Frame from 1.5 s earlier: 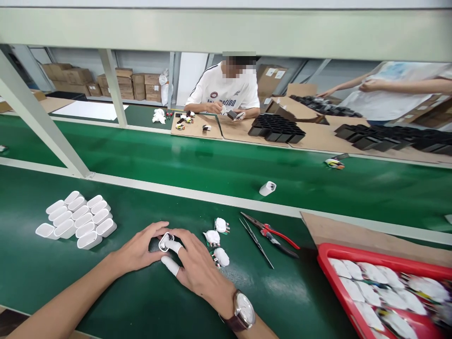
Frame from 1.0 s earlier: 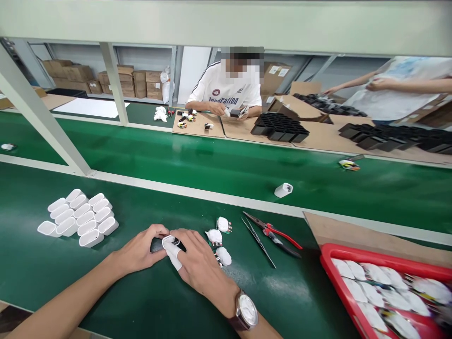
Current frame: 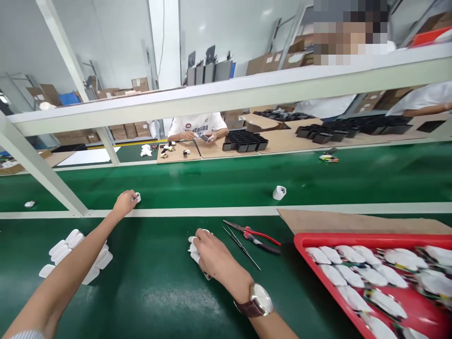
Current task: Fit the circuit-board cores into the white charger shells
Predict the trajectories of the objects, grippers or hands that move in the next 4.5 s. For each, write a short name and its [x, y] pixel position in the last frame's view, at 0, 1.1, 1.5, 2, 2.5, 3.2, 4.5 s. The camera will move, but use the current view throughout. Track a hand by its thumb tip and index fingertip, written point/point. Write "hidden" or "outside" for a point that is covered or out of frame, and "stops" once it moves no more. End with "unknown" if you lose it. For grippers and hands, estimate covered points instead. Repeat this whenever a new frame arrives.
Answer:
white charger shell: [136, 198] [238, 193] stops
white charger shell: [105, 260] [155, 249] [154, 250] [147, 260] [148, 256] [147, 254] [154, 231]
white-padded circuit-board core: hidden [175, 256] [176, 258] [168, 249] [160, 258] [159, 260] [161, 233]
left hand: [142, 198]/[140, 198] [157, 255]/[154, 258] [157, 268]/[159, 237] [160, 283]/[160, 240] [161, 267]/[159, 251] [162, 268]/[162, 251] [156, 236]/[157, 237]
right hand: [200, 252]/[195, 250] [178, 262]/[176, 254] [180, 265]/[176, 255] [175, 252]/[168, 240] [169, 263]/[159, 250] [168, 265]/[162, 264] [175, 248]/[168, 241]

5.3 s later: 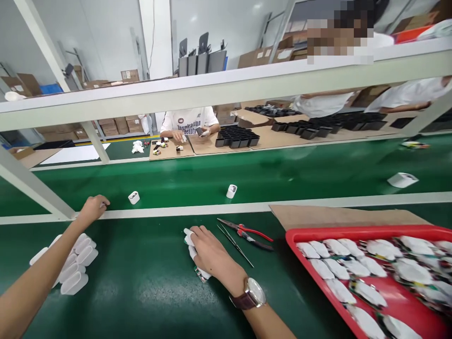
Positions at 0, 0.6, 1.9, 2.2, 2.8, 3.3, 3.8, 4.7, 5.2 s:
white charger shell: [88, 256] hidden [134, 267] [137, 268] [138, 267] [137, 269] [139, 269] [139, 265] [145, 262]
white-padded circuit-board core: [110, 239] [158, 258] [156, 258] [150, 268] [149, 269] [148, 272] [151, 273] [153, 272] [155, 268]
left hand: [109, 205]/[110, 207] [102, 247]/[93, 248] [149, 283]/[147, 251] [151, 275]/[147, 260] [152, 272]/[148, 258] [153, 276]/[151, 266] [152, 277]/[151, 272] [149, 280]/[149, 265] [146, 274]/[148, 279]
right hand: [198, 247]/[188, 242] [161, 270]/[160, 261] [161, 265]/[154, 246] [156, 275]/[148, 259] [156, 276]/[146, 265] [150, 282]/[143, 274] [154, 279]/[142, 273] [156, 277]/[150, 266] [175, 249]/[166, 237]

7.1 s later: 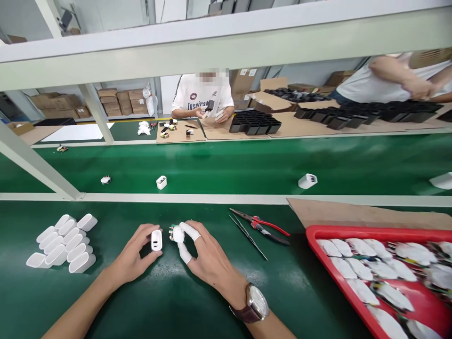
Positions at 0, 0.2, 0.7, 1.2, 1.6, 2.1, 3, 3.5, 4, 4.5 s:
white charger shell: [157, 240] [159, 241] [159, 250] [153, 250] [149, 247] [149, 248] [149, 252] [155, 247] [171, 236] [175, 187]
white-padded circuit-board core: [177, 234] [171, 242] [170, 242] [165, 248] [162, 251] [160, 251] [158, 254] [161, 252] [163, 234] hidden
left hand: [158, 248]/[161, 227] [162, 252]/[162, 232] [160, 260]/[167, 243] [158, 252]/[162, 243] [153, 248]/[160, 235] [158, 253]/[162, 245] [162, 259]/[163, 245] [154, 259]/[162, 260] [156, 234]/[158, 238] [182, 183]/[181, 174]
right hand: [186, 240]/[178, 224] [180, 249]/[172, 234] [180, 250]/[170, 233] [176, 255]/[165, 238] [173, 257]/[164, 240] [174, 261]/[161, 247] [164, 263]/[157, 255] [170, 256]/[165, 237] [156, 283]/[157, 277] [152, 277]/[162, 275]

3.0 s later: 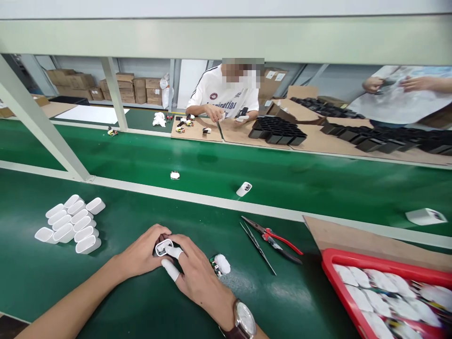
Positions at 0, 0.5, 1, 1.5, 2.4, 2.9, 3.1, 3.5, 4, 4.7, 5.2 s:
white charger shell: [164, 248] [179, 246] [196, 237] [201, 185] stops
white charger shell: [88, 245] [88, 245] [88, 245] hidden hidden [122, 260] [150, 242] [151, 237] [162, 245] [169, 251] [168, 250]
white-padded circuit-board core: [165, 249] [169, 247] [172, 230] hidden hidden hidden hidden hidden hidden hidden hidden
white-padded circuit-board core: [221, 265] [221, 265] [221, 265] [221, 265] [221, 263] [182, 268] [167, 250] [171, 250] [173, 247] [170, 251] [170, 252]
left hand: [168, 254]/[170, 240] [161, 253]/[170, 256] [166, 229]/[167, 232] [195, 180]/[195, 171] [123, 231]/[122, 213] [120, 253]/[116, 256] [155, 239]/[150, 245] [156, 249]/[162, 220] [165, 254]/[169, 227] [165, 259]/[171, 233] [164, 258]/[171, 261]
right hand: [171, 259]/[165, 250] [179, 253]/[175, 233] [163, 278]/[164, 272] [156, 270]/[166, 270] [225, 254]/[222, 239] [192, 273]/[189, 270] [174, 259]/[172, 254] [180, 256]/[171, 246] [185, 258]/[176, 246] [173, 263]/[169, 252] [178, 259]/[166, 248]

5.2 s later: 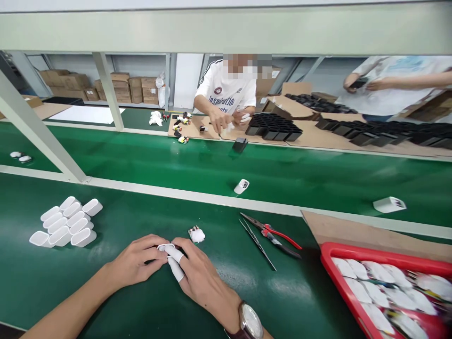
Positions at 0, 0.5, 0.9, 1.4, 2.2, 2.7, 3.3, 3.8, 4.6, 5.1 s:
white charger shell: [167, 250] [179, 257] [227, 198] [344, 205] stops
white charger shell: [92, 207] [92, 207] [92, 207] [92, 207] [165, 235] [165, 239] [167, 242] [170, 244] [174, 245] [189, 252]
white-padded circuit-board core: [196, 234] [196, 233] [196, 231] [196, 228] [188, 232] [175, 242] [174, 243] [173, 243] [174, 246] [176, 245]
left hand: [164, 257]/[171, 260] [166, 254]/[167, 259] [157, 183]/[150, 184] [112, 190]/[108, 178] [168, 252]/[169, 216] [166, 246]/[171, 219] [168, 248]/[174, 223] [168, 250]/[175, 225] [167, 253]/[173, 254] [170, 248]/[171, 254]
right hand: [178, 258]/[165, 247] [196, 239]/[189, 226] [199, 236]/[200, 234] [205, 239]/[197, 231] [196, 238]/[189, 231] [185, 251]/[177, 239] [186, 252]/[178, 248] [187, 253]/[177, 247] [181, 251]/[173, 239] [195, 239]/[189, 225]

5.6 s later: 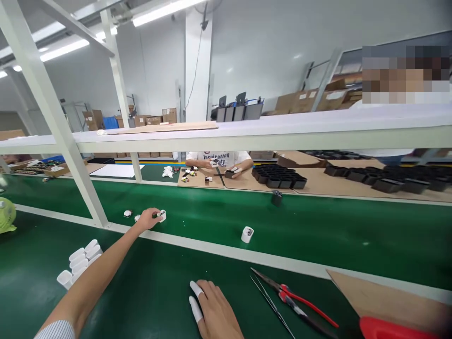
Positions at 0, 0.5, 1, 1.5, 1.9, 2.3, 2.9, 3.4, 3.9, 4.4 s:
white charger shell: [162, 216] [205, 228] stops
white charger shell: [97, 279] [97, 279] [97, 279] [130, 287] [158, 294] [165, 303] [167, 304] [170, 312] [170, 312] [172, 308]
white-padded circuit-board core: [138, 218] [151, 223] [181, 301] [183, 299] [187, 297] [174, 300] [171, 301] [172, 312] [171, 310] [172, 307]
left hand: [161, 215]/[159, 209] [156, 225]/[155, 220] [144, 292]/[147, 263] [136, 287]/[131, 296] [162, 314]/[162, 282] [166, 312]/[171, 284] [166, 315]/[173, 288] [165, 320]/[172, 297] stops
right hand: [200, 296]/[190, 283] [197, 296]/[190, 283] [183, 305]/[182, 286] [186, 315]/[183, 300] [194, 306]/[188, 298] [184, 313]/[176, 290] [183, 317]/[174, 306] [173, 322]/[169, 299] [176, 323]/[168, 321] [174, 315]/[165, 299]

